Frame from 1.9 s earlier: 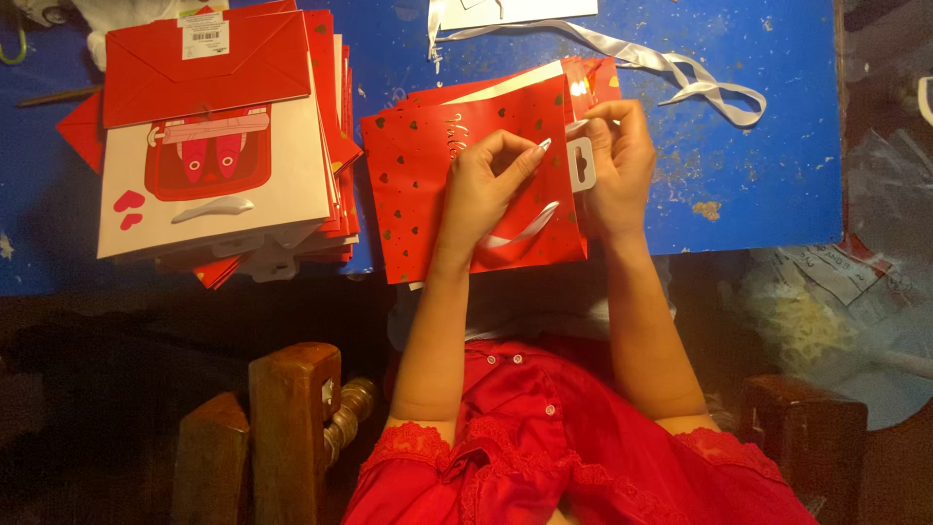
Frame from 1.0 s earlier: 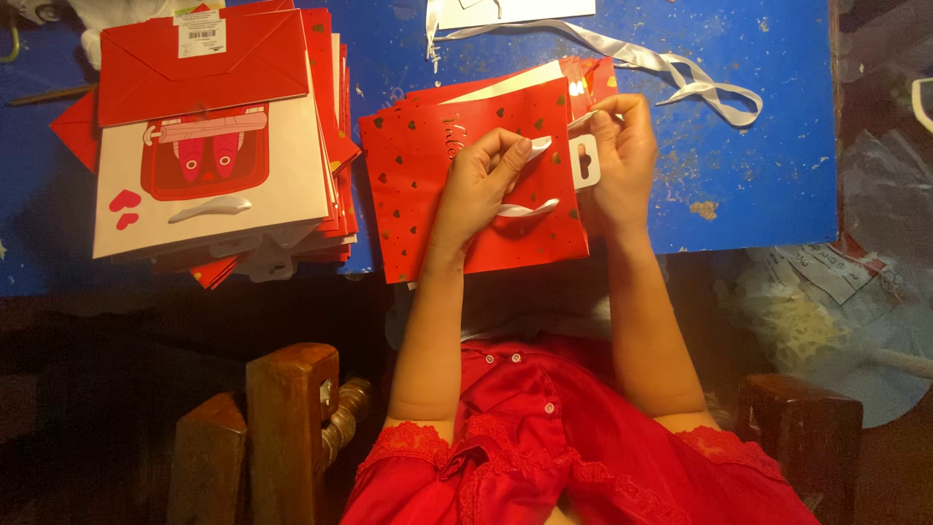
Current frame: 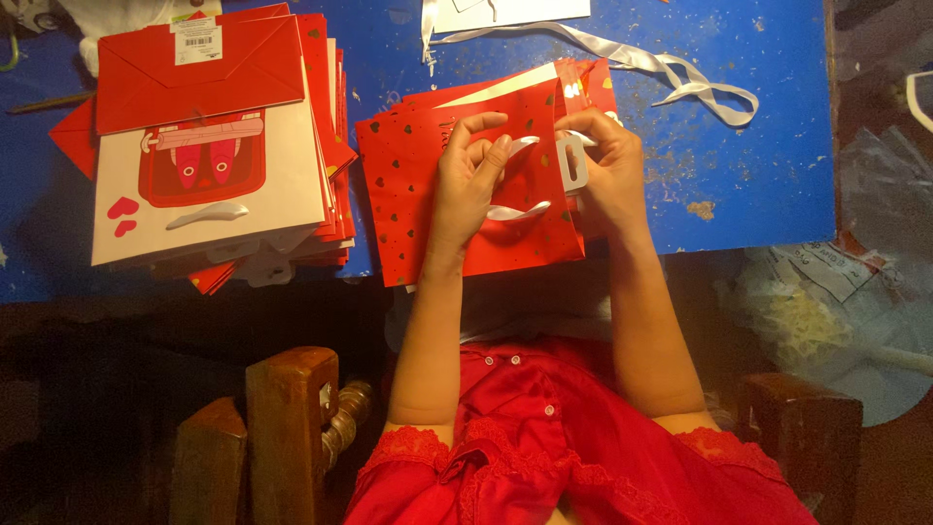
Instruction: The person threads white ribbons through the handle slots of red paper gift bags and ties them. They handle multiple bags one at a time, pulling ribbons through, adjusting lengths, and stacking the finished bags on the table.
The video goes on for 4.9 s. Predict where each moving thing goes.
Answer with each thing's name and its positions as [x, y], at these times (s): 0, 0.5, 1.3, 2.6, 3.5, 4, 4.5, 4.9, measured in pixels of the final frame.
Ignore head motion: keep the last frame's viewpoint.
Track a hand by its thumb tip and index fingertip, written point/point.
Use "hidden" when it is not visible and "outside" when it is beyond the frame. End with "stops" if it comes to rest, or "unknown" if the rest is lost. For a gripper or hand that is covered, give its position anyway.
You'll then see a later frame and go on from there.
red gift bag with gold hearts: [466, 181] [469, 181] [468, 180] [467, 187] [470, 219] [533, 234] [516, 145] [503, 152]
white satin ribbon: [516, 211] [524, 160] [535, 159] [516, 203] [529, 244] hidden hidden hidden
left hand: [508, 140]/[507, 121] [515, 144]/[515, 128] [553, 176]/[521, 138] [519, 263]/[537, 191] [532, 294]/[569, 248] [439, 372]/[434, 368] [585, 203]/[571, 162] [613, 202]/[565, 126]
right hand: [557, 139]/[556, 135] [591, 119]/[587, 104] [614, 106]/[613, 109] [528, 211]/[524, 179] [569, 226]/[577, 158] [660, 182]/[665, 174] [612, 182]/[613, 176] [670, 128]/[671, 116]

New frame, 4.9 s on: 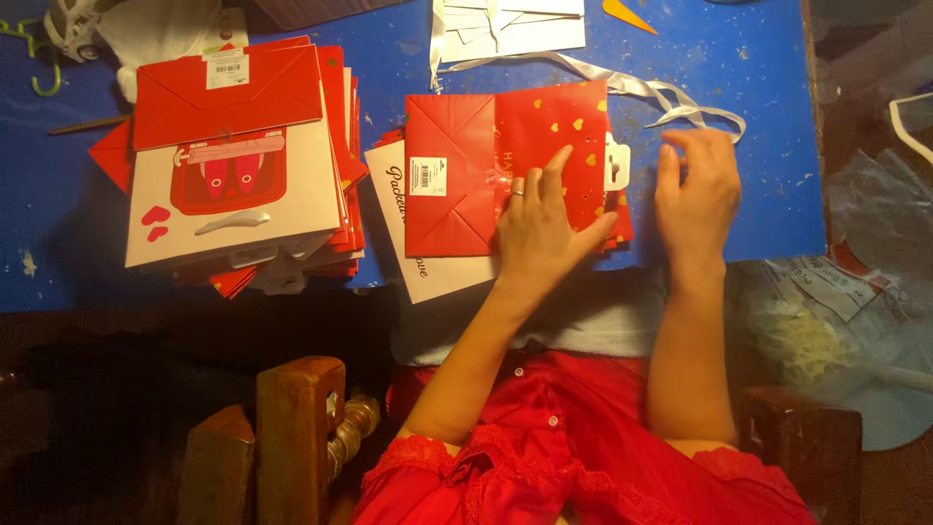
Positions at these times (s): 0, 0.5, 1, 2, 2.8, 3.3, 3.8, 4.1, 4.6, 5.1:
white satin ribbon: [685, 108] [682, 104] [664, 133] [668, 134] [669, 137] [670, 136] [668, 138] [661, 137] [524, 189] [521, 191]
left hand: [612, 219]/[565, 146] [598, 217]/[567, 162] [560, 206]/[551, 198] [568, 206]/[555, 205] [556, 204]/[557, 200] [567, 207]/[565, 196] [567, 203]/[563, 195] [552, 195]/[552, 192] [483, 190]/[487, 181] [542, 200]/[550, 191]
right hand: [666, 149]/[667, 137] [647, 145]/[654, 139] [584, 197]/[583, 182] [582, 205]/[579, 191] [579, 206]/[571, 198] [591, 203]/[598, 194] [568, 215]/[586, 167] [581, 220]/[575, 196] [571, 207]/[571, 193] [569, 210]/[568, 195]

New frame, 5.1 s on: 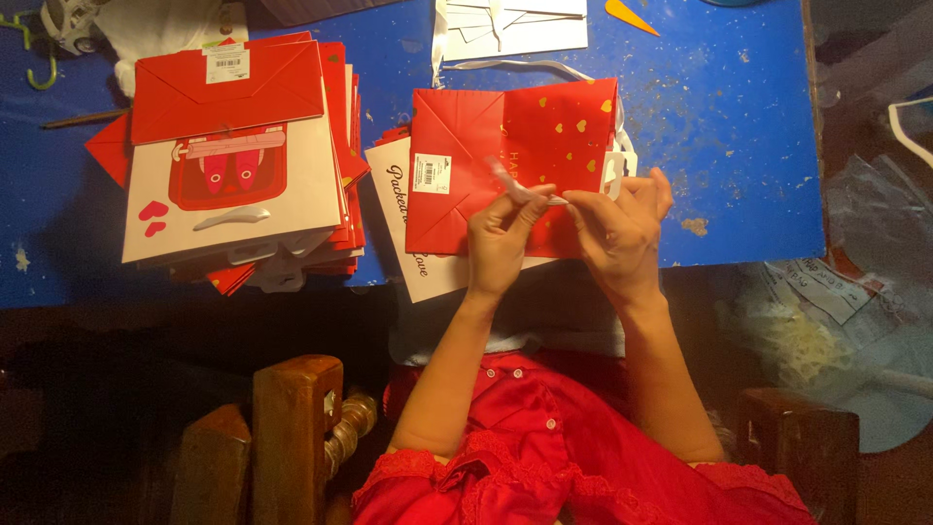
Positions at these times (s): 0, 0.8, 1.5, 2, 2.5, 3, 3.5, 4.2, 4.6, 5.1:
red gift bag with gold hearts: [509, 169] [510, 170] [507, 170] [508, 169] [506, 170] [508, 170] [527, 187] [518, 191] [501, 196] [497, 199]
white satin ribbon: [522, 191] [509, 203] [511, 206] [497, 173] [498, 189] [454, 195] [465, 211] [551, 226] stops
left hand: [541, 201]/[549, 192] [548, 204]/[561, 197] [523, 208]/[520, 199] [561, 215]/[563, 191] [511, 201]/[515, 187] [377, 180]/[385, 166] [342, 160]/[357, 151] [550, 181]/[572, 165] [562, 184]/[568, 166] [560, 188]/[562, 176]
right hand: [569, 211]/[568, 195] [569, 206]/[569, 191] [570, 208]/[571, 194] [568, 209]/[570, 195] [569, 207]/[571, 193] [574, 209]/[577, 196] [593, 230]/[598, 219] [603, 186]/[612, 146] [580, 195]/[589, 155] [575, 199]/[583, 164]

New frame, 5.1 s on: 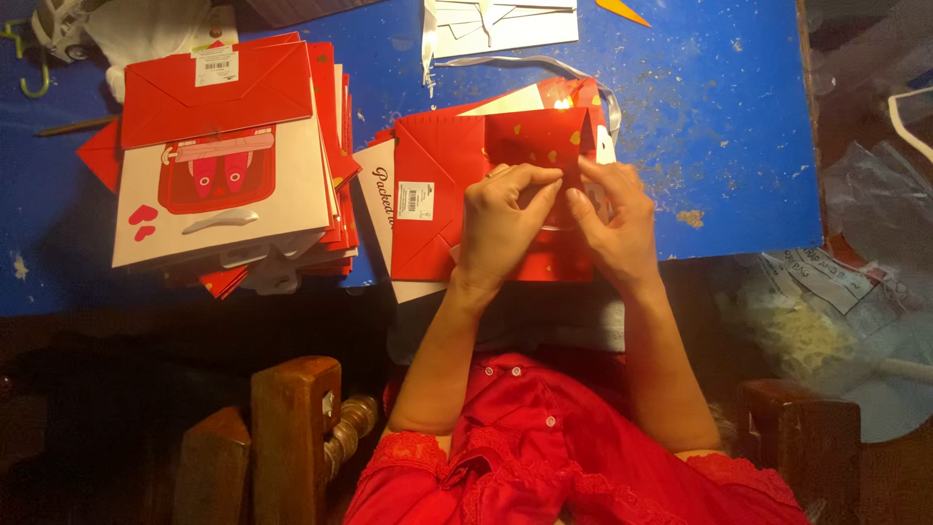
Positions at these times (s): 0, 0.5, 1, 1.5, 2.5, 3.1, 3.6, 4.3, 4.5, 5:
white satin ribbon: [550, 227] [537, 239] [522, 240] [539, 239] [533, 247] [530, 246] [523, 253] [517, 252] [524, 237] [526, 232]
left hand: [555, 184]/[557, 171] [558, 181]/[552, 179] [537, 187]/[539, 178] [560, 180]/[553, 181] [557, 189]/[555, 194] [555, 190]/[552, 195] [553, 195]/[556, 191] [542, 183]/[547, 174] stops
right hand: [571, 194]/[578, 159] [577, 185]/[571, 181] [587, 171]/[586, 166] [572, 194]/[571, 167] [573, 193]/[584, 156] [568, 199]/[574, 171] [599, 175]/[592, 165] [566, 206]/[569, 182] [589, 184]/[587, 177] [577, 200]/[585, 161]

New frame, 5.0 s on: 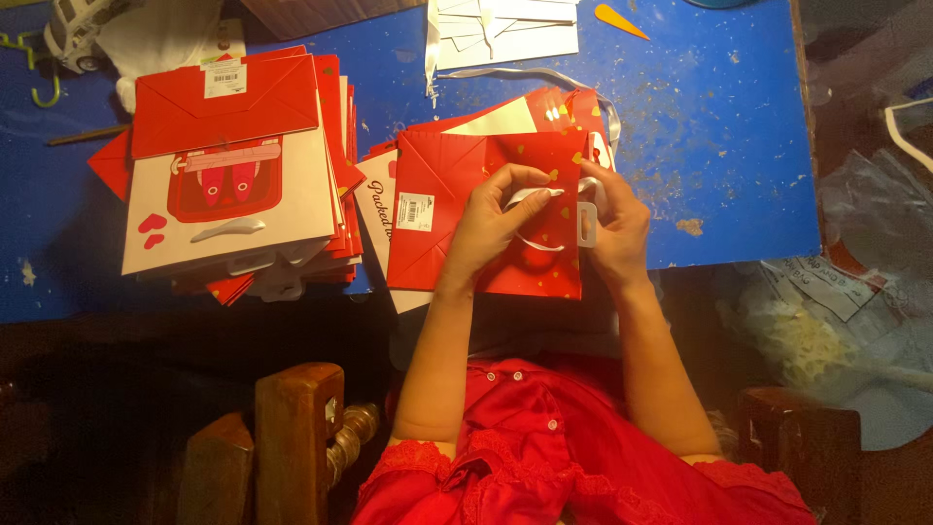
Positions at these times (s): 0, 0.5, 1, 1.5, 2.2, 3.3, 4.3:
red gift bag with gold hearts: [487, 213] [487, 214] [488, 212] [488, 211] [485, 204] [364, 86] [253, 161]
white satin ribbon: [528, 239] [538, 199] [552, 196] [639, 193] [608, 215] [366, 166] [293, 214]
left hand: [545, 195]/[547, 180] [550, 203]/[545, 186] [551, 202]/[548, 188] [562, 209]/[553, 189] [553, 245]/[555, 186] [394, 204]/[373, 191] [549, 209]/[551, 191]
right hand: [578, 207]/[585, 169] [584, 196]/[586, 187] [581, 195]/[581, 186] [646, 171]/[642, 169] [600, 214]/[594, 195] [586, 263]/[620, 185] [591, 214]/[594, 186]

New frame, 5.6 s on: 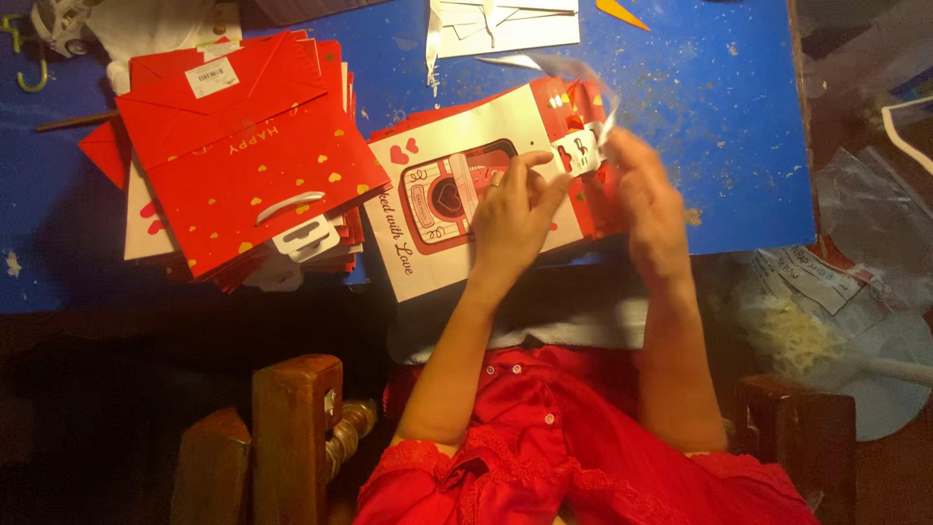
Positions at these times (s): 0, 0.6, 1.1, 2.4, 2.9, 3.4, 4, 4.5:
white satin ribbon: [590, 80] [557, 159] [605, 135] [616, 129] [613, 143] [620, 146] stops
white "Packed with Love" gift bag: [469, 193] [469, 193] [471, 193] [481, 170] stops
left hand: [570, 187]/[547, 161] [551, 183]/[534, 160] [577, 215]/[544, 157] [547, 200]/[548, 175] [551, 204]/[540, 205] [547, 205]/[535, 209] [552, 203]/[549, 208] [545, 202]/[542, 205]
right hand: [630, 173]/[613, 140] [585, 227]/[580, 210] [698, 204]/[692, 193] [699, 186]/[723, 176] [553, 198]/[554, 188] [554, 210]/[559, 205] [562, 214]/[570, 204] [563, 212]/[570, 204]

